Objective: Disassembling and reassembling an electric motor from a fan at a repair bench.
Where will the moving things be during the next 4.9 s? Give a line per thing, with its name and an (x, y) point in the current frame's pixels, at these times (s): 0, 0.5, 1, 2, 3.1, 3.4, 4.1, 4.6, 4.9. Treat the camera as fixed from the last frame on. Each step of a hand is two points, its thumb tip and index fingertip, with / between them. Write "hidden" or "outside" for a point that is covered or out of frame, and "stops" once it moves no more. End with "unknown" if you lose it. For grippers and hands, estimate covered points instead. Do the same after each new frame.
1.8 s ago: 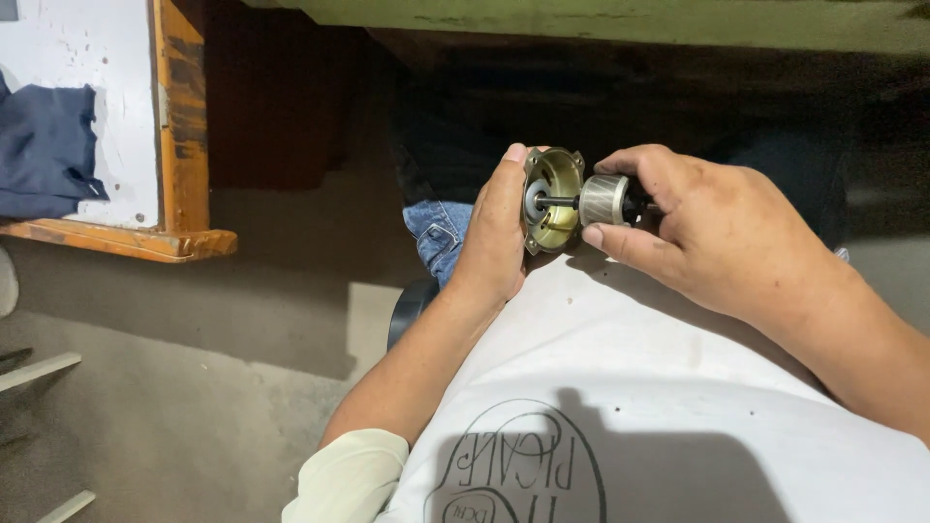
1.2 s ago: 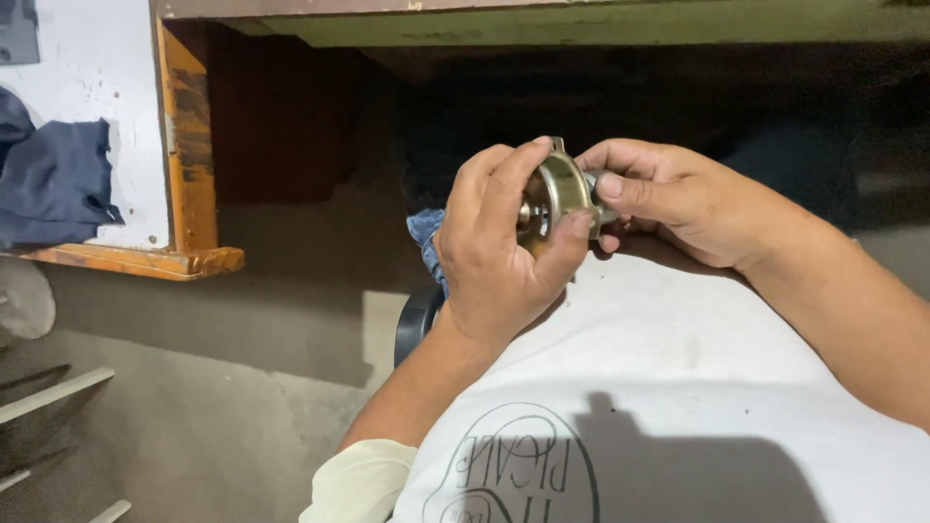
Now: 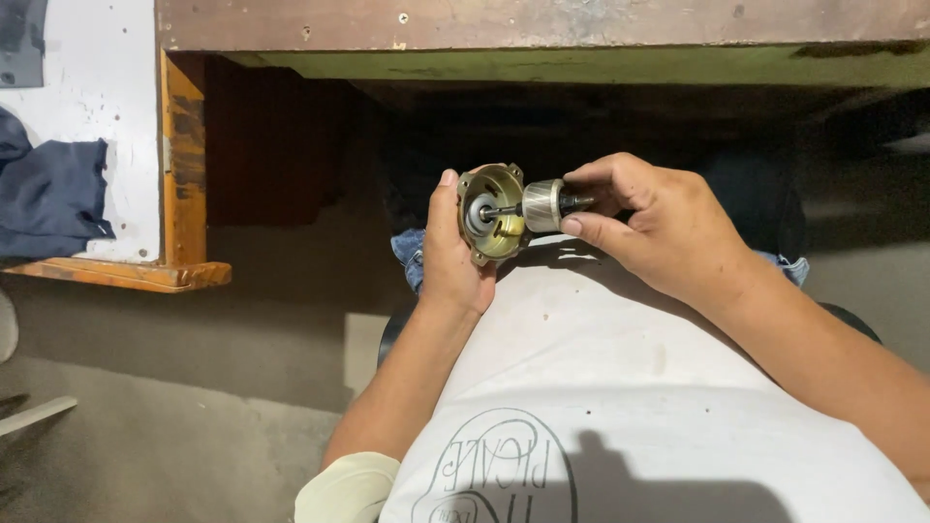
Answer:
brass-colored motor end cover: (491, 214) (489, 213) (491, 213) (514, 221) (518, 231) (556, 202) (517, 213) stops
motor rotor with steel shaft: (543, 206) (544, 204) (546, 202) (575, 218) (558, 231) (580, 227) (564, 232) stops
left hand: (448, 175)/(502, 171) (443, 177)/(495, 171) (443, 180)/(493, 170) (476, 183)/(523, 182) (506, 210)/(509, 178) (577, 201)/(546, 147) (482, 165)/(531, 170) (490, 167)/(534, 179) (494, 172)/(536, 180)
right hand: (572, 225)/(570, 186) (579, 213)/(574, 191) (579, 214)/(578, 186) (551, 236)/(553, 220) (529, 257)/(522, 222) (537, 268)/(522, 221) (539, 253)/(523, 206) (544, 244)/(528, 216) (546, 243)/(526, 206)

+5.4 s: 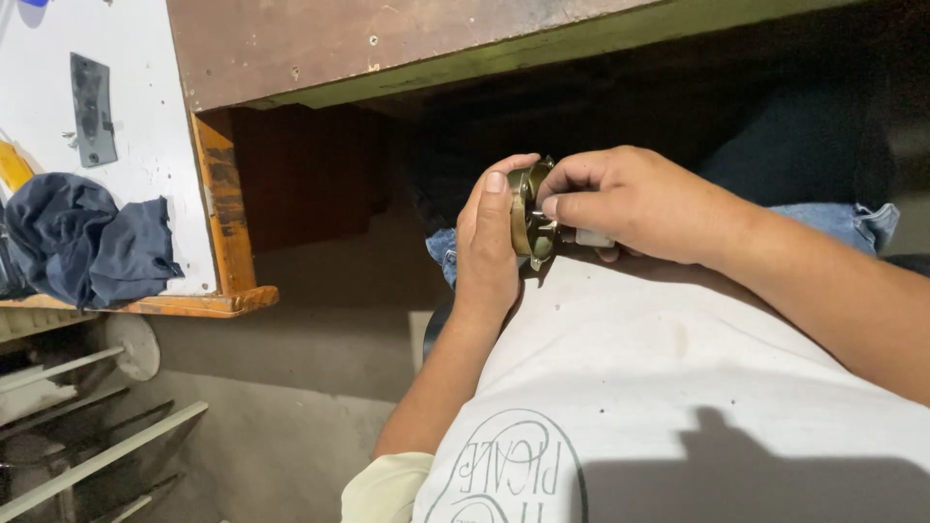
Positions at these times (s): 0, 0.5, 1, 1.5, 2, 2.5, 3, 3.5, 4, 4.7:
brass-colored motor end cover: (530, 212) (528, 209) (570, 314) (580, 340) (514, 292) (503, 270) (509, 272) (511, 267) (517, 267) (520, 254)
motor rotor with steel shaft: (587, 232) (577, 215) (641, 301) (676, 356) (735, 261) (646, 260) (649, 239) (634, 252) (634, 247) (639, 215)
left hand: (496, 174)/(539, 163) (488, 165)/(539, 180) (611, 393)/(580, 253) (615, 378)/(600, 302) (495, 293)/(531, 237) (472, 253)/(520, 197) (509, 247)/(526, 217) (546, 246)/(551, 223) (552, 239)/(559, 223) (553, 237)/(546, 186)
right hand: (549, 205)/(542, 219) (555, 237)/(543, 219) (618, 330)/(614, 328) (642, 361)/(669, 335) (684, 293)/(668, 273) (607, 283)/(589, 261) (607, 262)/(587, 247) (599, 227)/(587, 243) (604, 198)/(583, 207) (587, 227)/(586, 214)

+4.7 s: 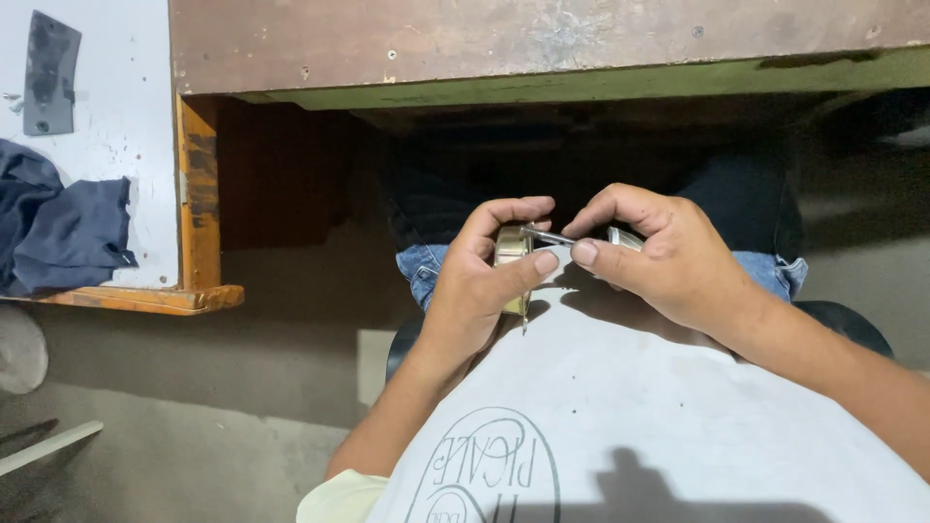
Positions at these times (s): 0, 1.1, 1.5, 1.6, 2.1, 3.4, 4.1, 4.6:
brass-colored motor end cover: (513, 270) (501, 263) (504, 263) (503, 261) (502, 257) (512, 255) (487, 252) (479, 256)
motor rotor with steel shaft: (620, 244) (583, 270) (567, 271) (555, 269) (549, 251) (552, 257) (563, 246) (603, 217)
left hand: (549, 256)/(540, 211) (456, 212)/(515, 189) (463, 208)/(527, 191) (460, 207)/(523, 192) (470, 231)/(516, 191) (504, 258)/(522, 214) (442, 234)/(505, 216) (464, 223)/(489, 211)
right hand: (575, 251)/(572, 239) (564, 275)/(561, 260) (557, 277)/(577, 268) (548, 276)/(571, 267) (534, 264)/(542, 262) (545, 262)/(565, 255) (550, 254)/(560, 249) (576, 226)/(579, 227)

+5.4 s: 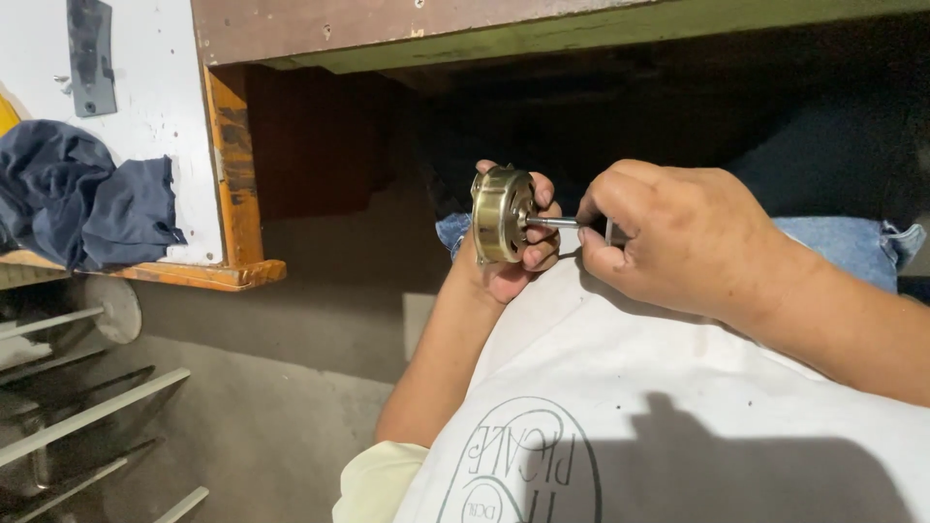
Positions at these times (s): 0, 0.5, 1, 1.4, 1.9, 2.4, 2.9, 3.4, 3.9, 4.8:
brass-colored motor end cover: (503, 215) (508, 214) (527, 214) (533, 211) (538, 206) (608, 216) (670, 171) (667, 178) (640, 184) (579, 146)
motor rotor with steel shaft: (610, 228) (602, 228) (618, 213) (617, 214) (625, 216) (669, 204) hidden hidden hidden (723, 161)
left hand: (490, 158)/(543, 202) (504, 153)/(553, 207) (519, 160)/(555, 199) (515, 154)/(556, 203) (510, 147)/(553, 199) (580, 149)/(624, 173) (614, 136)/(640, 118) (726, 263)/(644, 95) (692, 266)/(591, 106) (644, 192)/(522, 89)
right hand: (589, 230)/(604, 221) (589, 230)/(606, 222) (594, 224)/(591, 229) (593, 220)/(601, 215) (597, 221)/(605, 215) (639, 219)/(621, 205) (662, 210)/(625, 187) (670, 198)/(632, 175) (683, 178)/(643, 153) (707, 157)/(713, 142)

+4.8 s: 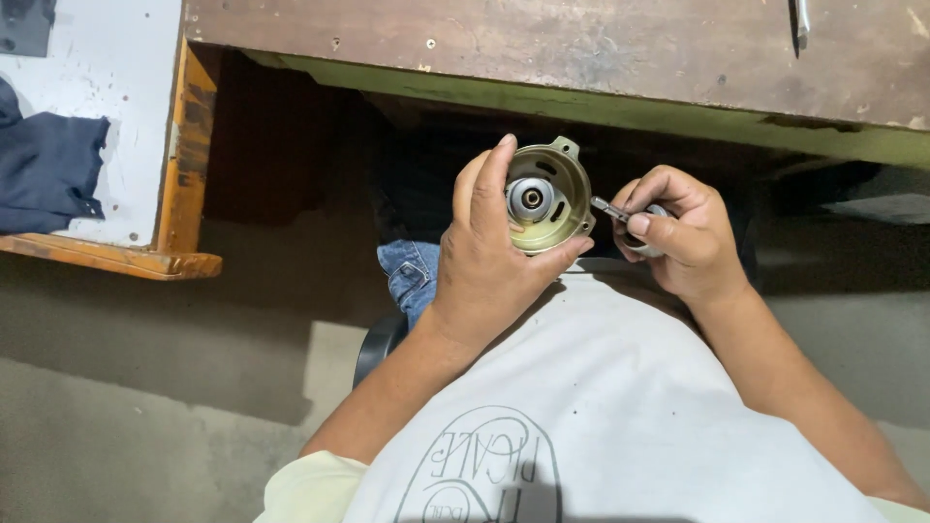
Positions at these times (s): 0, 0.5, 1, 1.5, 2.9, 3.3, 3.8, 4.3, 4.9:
brass-colored motor end cover: (543, 198) (547, 203) (567, 215) (560, 228) (565, 235) (563, 239) (565, 239) (565, 238) (561, 232)
motor rotor with steel shaft: (644, 230) (651, 228) (642, 211) (635, 219) (633, 210) (633, 213) (637, 211) (635, 210) (656, 204)
left hand: (587, 244)/(506, 142) (588, 253)/(515, 146) (588, 251)/(535, 150) (545, 221)/(532, 148) (552, 230)/(533, 165) (558, 239)/(541, 180) (553, 234)/(549, 188) (553, 226)/(562, 197) (540, 221)/(555, 196)
right hand: (634, 224)/(637, 215) (624, 217)/(632, 209) (603, 216)/(612, 181) (590, 232)/(605, 191) (596, 223)/(603, 190) (590, 226)/(598, 192) (591, 223)/(599, 192) (592, 220)/(599, 191) (610, 216)/(625, 175)

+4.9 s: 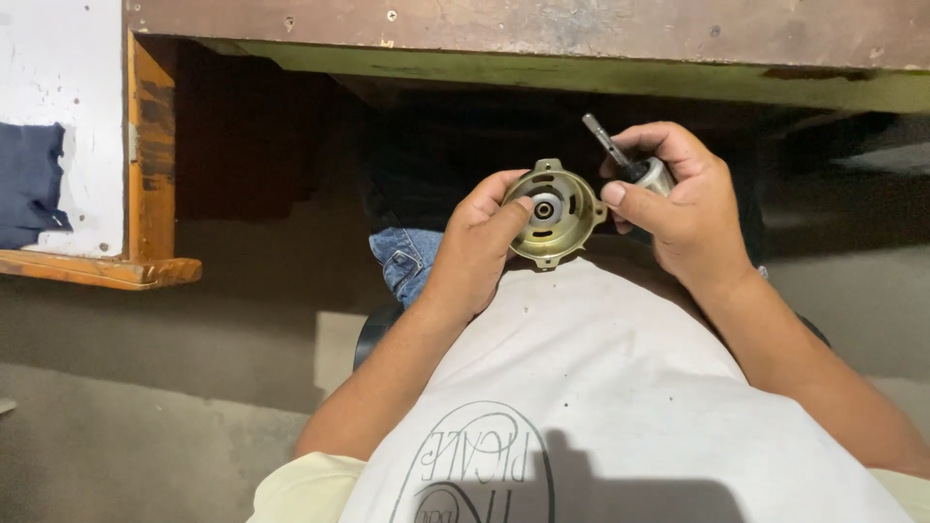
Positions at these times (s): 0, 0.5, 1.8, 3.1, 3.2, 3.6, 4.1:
brass-colored motor end cover: (549, 214) (529, 184) (534, 186) (522, 192) (522, 192) (526, 187) (541, 176)
motor rotor with steel shaft: (647, 179) (598, 215) (701, 154) outside outside outside hidden
left hand: (526, 203)/(542, 175) (512, 184)/(519, 157) (511, 183)/(521, 159) (492, 176)/(506, 153) (493, 174)/(506, 153) (491, 166)/(510, 148) (502, 158)/(522, 148)
right hand: (599, 195)/(614, 150) (580, 235)/(576, 192) (661, 157)/(693, 114) outside outside outside outside

